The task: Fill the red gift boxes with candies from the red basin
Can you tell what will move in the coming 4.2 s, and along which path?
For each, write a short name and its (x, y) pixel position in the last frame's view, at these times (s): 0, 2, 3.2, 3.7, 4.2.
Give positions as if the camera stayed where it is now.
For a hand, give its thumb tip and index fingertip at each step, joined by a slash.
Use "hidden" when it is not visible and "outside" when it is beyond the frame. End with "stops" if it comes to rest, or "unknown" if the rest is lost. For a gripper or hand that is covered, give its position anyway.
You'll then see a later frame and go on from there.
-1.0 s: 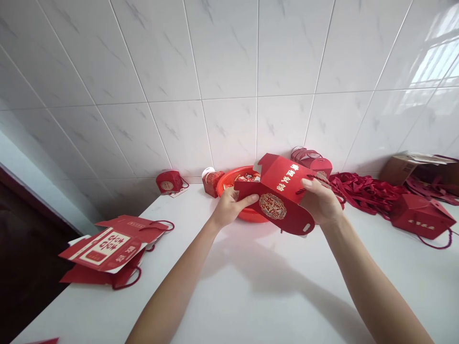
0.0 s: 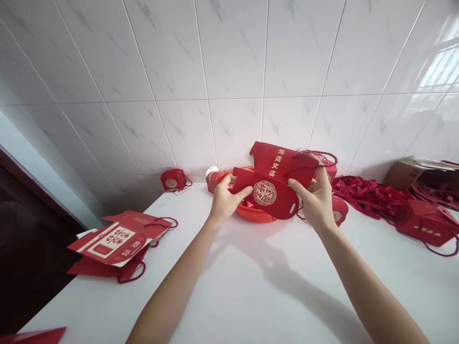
flattened red gift box with gold emblem and lettering: (275, 180) hidden (148, 217) (169, 200) (167, 192)
stack of flat red gift bags with cord handles: (117, 246) hidden (136, 234) (159, 211) (160, 206)
right hand: (291, 177)/(303, 156) (279, 186)/(285, 168) (274, 192)/(274, 180) (271, 193)/(270, 184) (271, 192)/(270, 186)

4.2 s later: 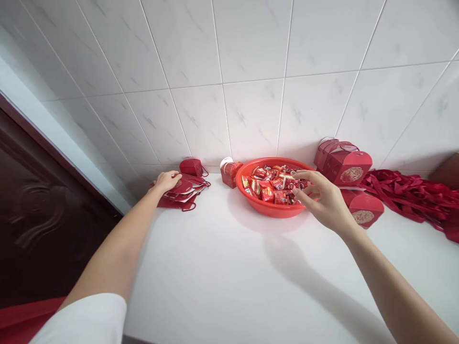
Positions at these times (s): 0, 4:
flattened red gift box with gold emblem and lettering: (183, 182) (193, 176)
left hand: (181, 175)/(179, 174) (130, 228)/(124, 226)
right hand: (293, 187)/(291, 180) outside/(139, 298)

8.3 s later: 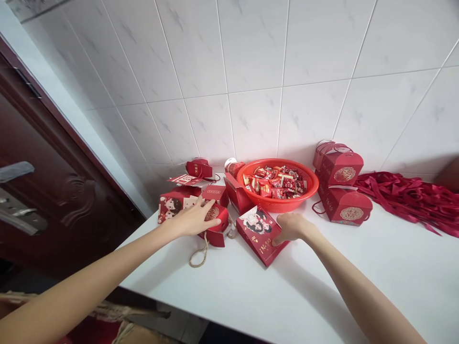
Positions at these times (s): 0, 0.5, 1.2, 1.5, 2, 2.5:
red gift box with wedding couple picture: (263, 234) (265, 231) (272, 228) (286, 228) (264, 245) (284, 224)
left hand: (220, 220)/(214, 201) (243, 205)/(236, 213) (281, 218)/(284, 215) (292, 202)/(296, 199) (286, 205)/(296, 208) (269, 193)/(271, 195)
right hand: (276, 246)/(282, 235) (286, 226)/(294, 225) (289, 208)/(291, 209) (305, 200)/(303, 205) (286, 200)/(284, 209) (287, 193)/(291, 204)

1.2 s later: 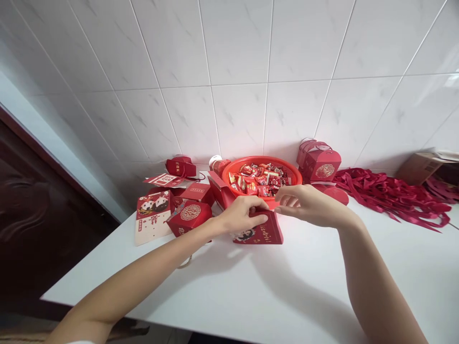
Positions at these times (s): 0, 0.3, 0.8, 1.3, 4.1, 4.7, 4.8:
red gift box with wedding couple picture: (258, 226) (272, 224) (249, 241) (265, 218) (274, 230) stops
left hand: (267, 217)/(270, 213) (278, 201)/(281, 197) (272, 204)/(281, 206) (255, 193)/(257, 194) (267, 191)/(268, 192) (264, 189)/(263, 191) (264, 192)/(264, 192)
right hand: (274, 207)/(277, 208) (291, 199)/(288, 204) (272, 200)/(270, 209) (273, 192)/(277, 203) unknown

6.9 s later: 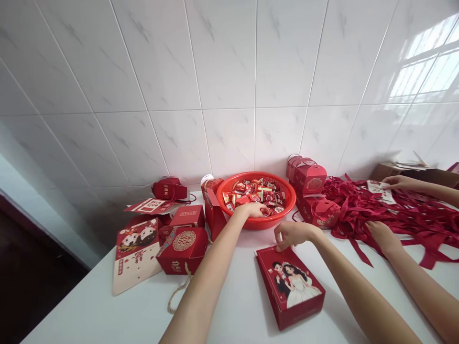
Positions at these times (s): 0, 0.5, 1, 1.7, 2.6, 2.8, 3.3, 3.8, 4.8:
red gift box with wedding couple picture: (290, 285) (295, 291) (272, 267) stops
left hand: (261, 219)/(271, 214) (262, 219)/(272, 215) (263, 220)/(271, 215) (262, 218)/(271, 206) (262, 222)/(262, 214) (262, 220)/(263, 216) (258, 203)/(260, 200) (255, 195)/(257, 200) (255, 216)/(250, 209)
right hand: (273, 258)/(279, 247) (282, 251)/(284, 248) (288, 241)/(300, 246) (270, 194)/(270, 196) unknown

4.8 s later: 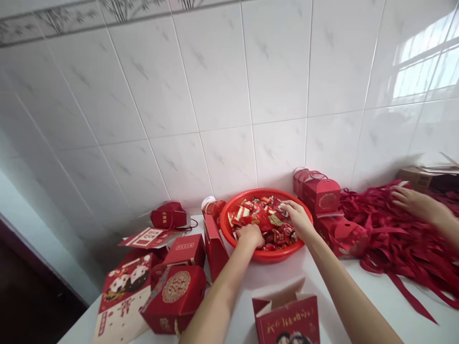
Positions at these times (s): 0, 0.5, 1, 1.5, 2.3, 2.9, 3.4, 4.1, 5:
left hand: (263, 242)/(257, 232) (260, 247)/(258, 234) (273, 240)/(267, 248) (276, 241)/(272, 246) (273, 216)/(268, 224) (266, 219)/(267, 222) (274, 249)/(269, 245) (268, 218)/(264, 224) (260, 217)/(262, 218)

